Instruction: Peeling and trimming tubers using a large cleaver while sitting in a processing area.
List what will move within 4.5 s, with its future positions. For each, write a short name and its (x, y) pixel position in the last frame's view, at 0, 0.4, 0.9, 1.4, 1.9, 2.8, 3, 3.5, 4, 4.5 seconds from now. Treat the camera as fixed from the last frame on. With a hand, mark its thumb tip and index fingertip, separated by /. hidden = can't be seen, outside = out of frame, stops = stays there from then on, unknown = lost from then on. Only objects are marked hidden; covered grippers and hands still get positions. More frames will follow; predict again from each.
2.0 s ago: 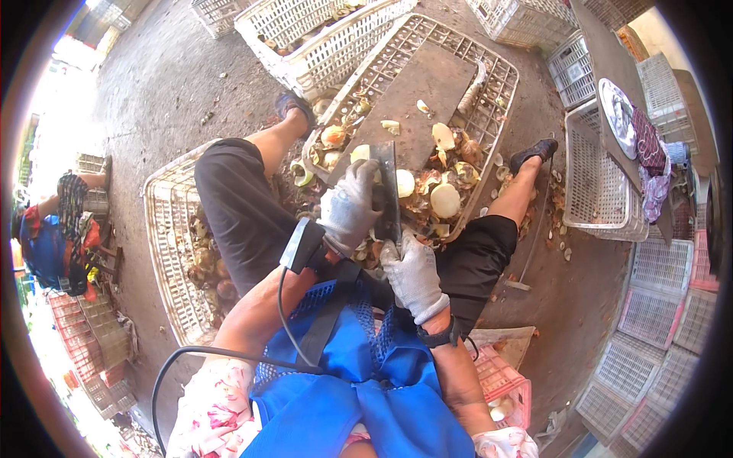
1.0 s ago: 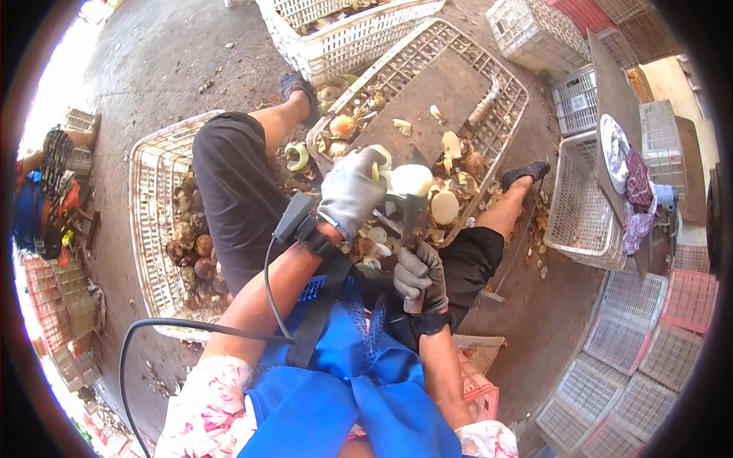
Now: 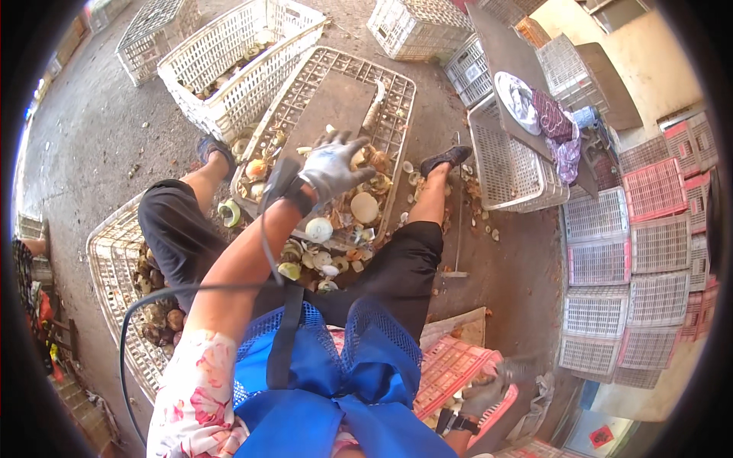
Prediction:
large steel cleaver: (518, 370) (465, 206) (312, 134) (327, 135) (323, 143) (320, 232) (315, 230) (311, 192) (329, 223) (308, 222)
mottled yellow-brown onion: hidden hidden hidden hidden (157, 233) (298, 214) (297, 214) (299, 210) (297, 206) (292, 211)
left hand: (368, 171)/(362, 142) (340, 271)/(355, 258) (129, 280)/(124, 265) (168, 312)/(162, 303) (170, 258)/(150, 212) (304, 236)/(289, 198) (308, 232)/(286, 200) (316, 229)/(288, 196) (300, 227)/(278, 181) (303, 231)/(286, 196)
right hand: (497, 368)/(496, 365) (444, 248)/(440, 258) (326, 162)/(328, 170) (331, 164)/(332, 176) (324, 180)/(326, 185) (362, 282)/(360, 255) (357, 280)/(355, 255) (329, 224)/(332, 214) (346, 268)/(346, 254) (357, 272)/(355, 246)

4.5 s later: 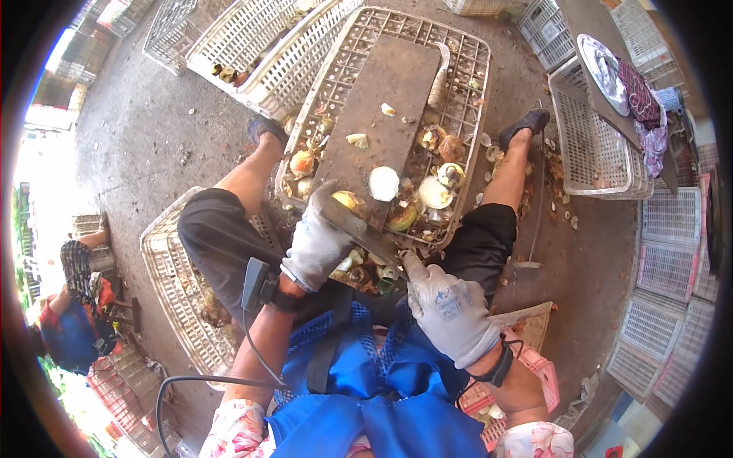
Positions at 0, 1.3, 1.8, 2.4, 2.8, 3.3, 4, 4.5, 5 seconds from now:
large steel cleaver: (360, 230) (389, 217) (378, 215) (372, 218) (373, 216) (377, 215) (410, 209) (500, 248) (533, 428)
mottled yellow-brown onion: (346, 207) (350, 199) (353, 202) (352, 202) (355, 200) (356, 202) (392, 187) (508, 201) (551, 418)
left hand: (358, 230)/(339, 190) (336, 200)/(333, 186) (341, 208)/(333, 186) (357, 217)/(351, 187) (353, 217)/(349, 185) (349, 212)/(343, 193) (364, 194)/(355, 187) (369, 193)/(359, 183) (336, 169)/(333, 168)
right hand: (412, 289)/(412, 259) (401, 273)/(401, 262) (387, 272)/(388, 261) (381, 273)/(388, 257) (384, 269)/(389, 254) (387, 266)/(392, 260) (427, 246)/(422, 259) (499, 285)/(492, 288) (518, 432)/(513, 431)

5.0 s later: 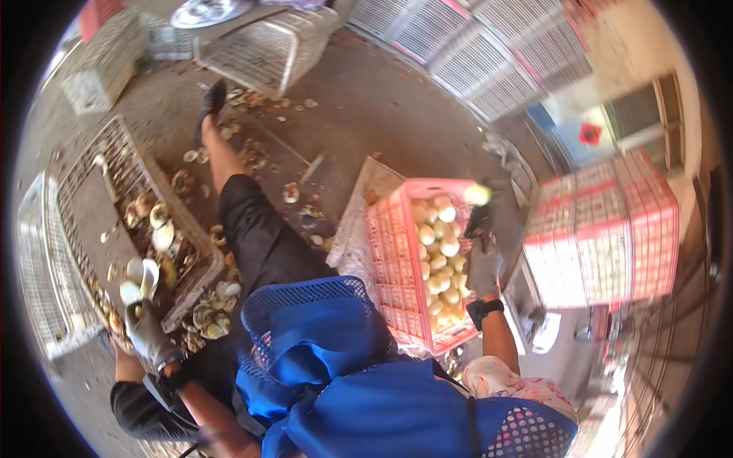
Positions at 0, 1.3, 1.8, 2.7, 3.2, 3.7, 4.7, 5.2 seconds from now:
large steel cleaver: (480, 218) (457, 183) (437, 167) (430, 182) (404, 188) (424, 279) (360, 202) (137, 213)
pink plastic crate of peeled onions: (426, 261) (442, 270) (424, 250) (350, 225) stops
left hand: (141, 303)/(142, 304) (150, 320)/(137, 314) (155, 346)/(144, 345) (133, 339)/(121, 331) (116, 381)/(103, 376) (361, 252)/(356, 236) (96, 374)/(85, 361) outside
right hand: (477, 235)/(473, 240) (238, 82)/(239, 80) (192, 96)/(189, 97) (412, 220)/(406, 218) (402, 216)/(397, 221) (402, 301)/(400, 302) (367, 243)/(364, 252) (170, 230)/(177, 225)

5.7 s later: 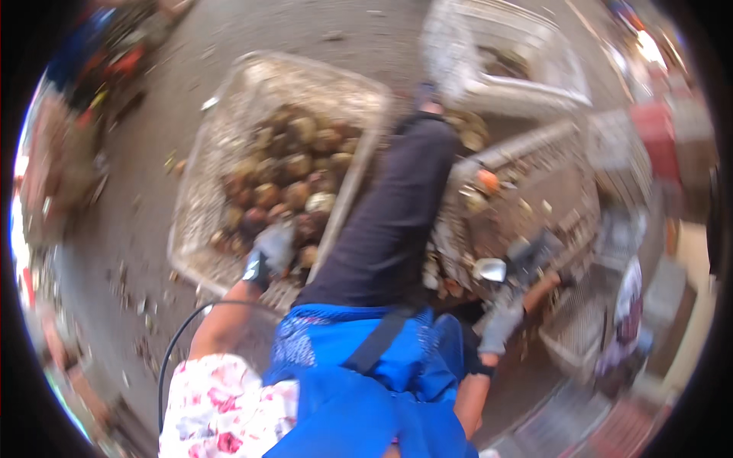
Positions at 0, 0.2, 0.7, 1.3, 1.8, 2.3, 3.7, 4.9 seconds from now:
large steel cleaver: (534, 259) (525, 263) (476, 275) (496, 269) (487, 275) (490, 240) (482, 258) (556, 291)
orange-brown onion: hidden hidden (424, 153) (476, 235) (484, 241) (480, 246) (473, 243) (492, 241)
left hand: (284, 256)/(288, 224) (275, 234)/(268, 208) (419, 184)/(424, 133) (473, 262)/(475, 214) (477, 260)/(483, 223) (478, 265)/(478, 230) (466, 265)/(477, 223) (492, 236)/(489, 219)
right hand: (502, 286)/(505, 280) (501, 287)/(500, 283) (489, 309)/(493, 295) (490, 319)/(499, 307) (482, 328)/(497, 309) (487, 295)/(497, 279) (478, 315)/(491, 296) (516, 323)/(516, 315)

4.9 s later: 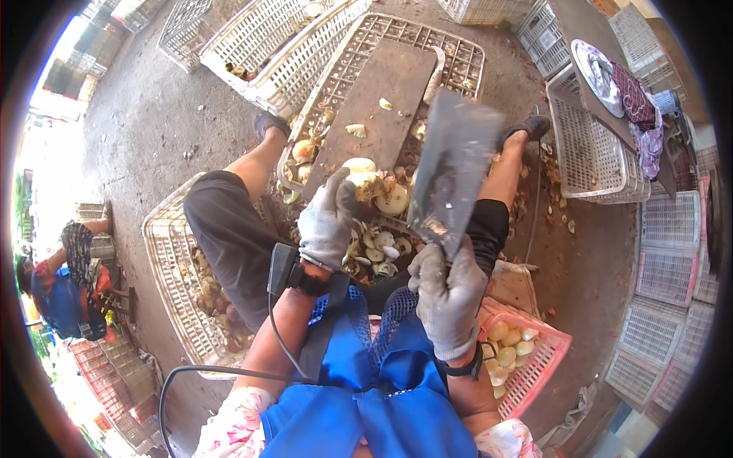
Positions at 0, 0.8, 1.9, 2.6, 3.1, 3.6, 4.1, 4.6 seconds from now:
large steel cleaver: (454, 169) (382, 205) (409, 206) (438, 199) (460, 228) (590, 348) (574, 284) (493, 229)
orange-brown onion: (362, 187) (366, 192) (390, 190) (432, 167) (455, 189) (606, 329) hidden hidden
left hand: (348, 185)/(345, 172) (368, 210)/(367, 172) (376, 199)/(370, 184) (391, 178)/(383, 169) (394, 211)/(383, 190) (179, 233)/(171, 216) (236, 282)/(231, 273) (247, 279)/(240, 276)
right hand: (430, 245)/(427, 235) (388, 257)/(391, 247) (412, 249)/(405, 246) (442, 229)/(434, 236) (463, 255)/(446, 282) (557, 348)/(547, 352) (544, 307)/(545, 301) (479, 273)/(477, 274)

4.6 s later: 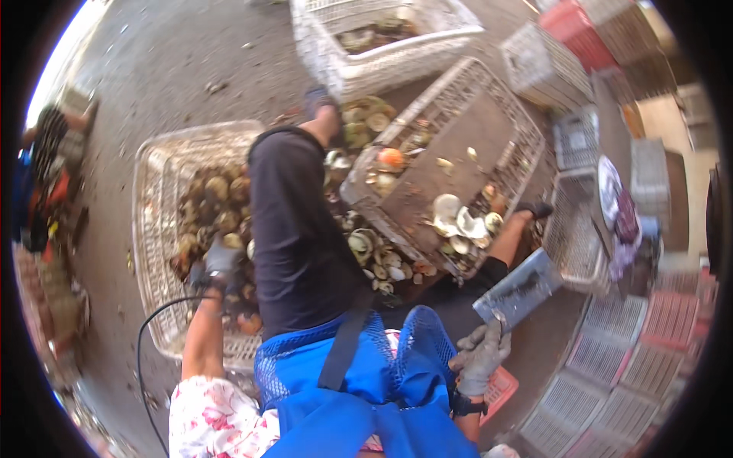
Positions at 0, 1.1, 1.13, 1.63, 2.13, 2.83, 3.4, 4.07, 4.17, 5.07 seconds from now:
large steel cleaver: (518, 291) (446, 243) (443, 244) (423, 220) (455, 218) (440, 251) (426, 210) (452, 242) (457, 236) (439, 228)
yellowish onion: hidden (416, 212) (417, 212) (421, 217) (437, 222) (422, 218) (426, 222) (432, 214) stops
left hand: (235, 245)/(227, 239) (427, 239)/(413, 196) (426, 239)/(414, 196) (424, 241)/(414, 203) (425, 230)/(449, 198) (422, 239)/(416, 197) (439, 241)/(417, 208) (432, 197)/(417, 192) (432, 195)/(416, 194) (432, 225)/(446, 193)
right hand: (497, 321)/(492, 321) (455, 302)/(470, 273) (454, 303)/(467, 274) (448, 278)/(450, 254) (448, 264)/(448, 253) (458, 307)/(465, 279) (450, 258)/(452, 241) (441, 289)/(435, 285) (442, 285)/(436, 281) (432, 275)/(437, 257)

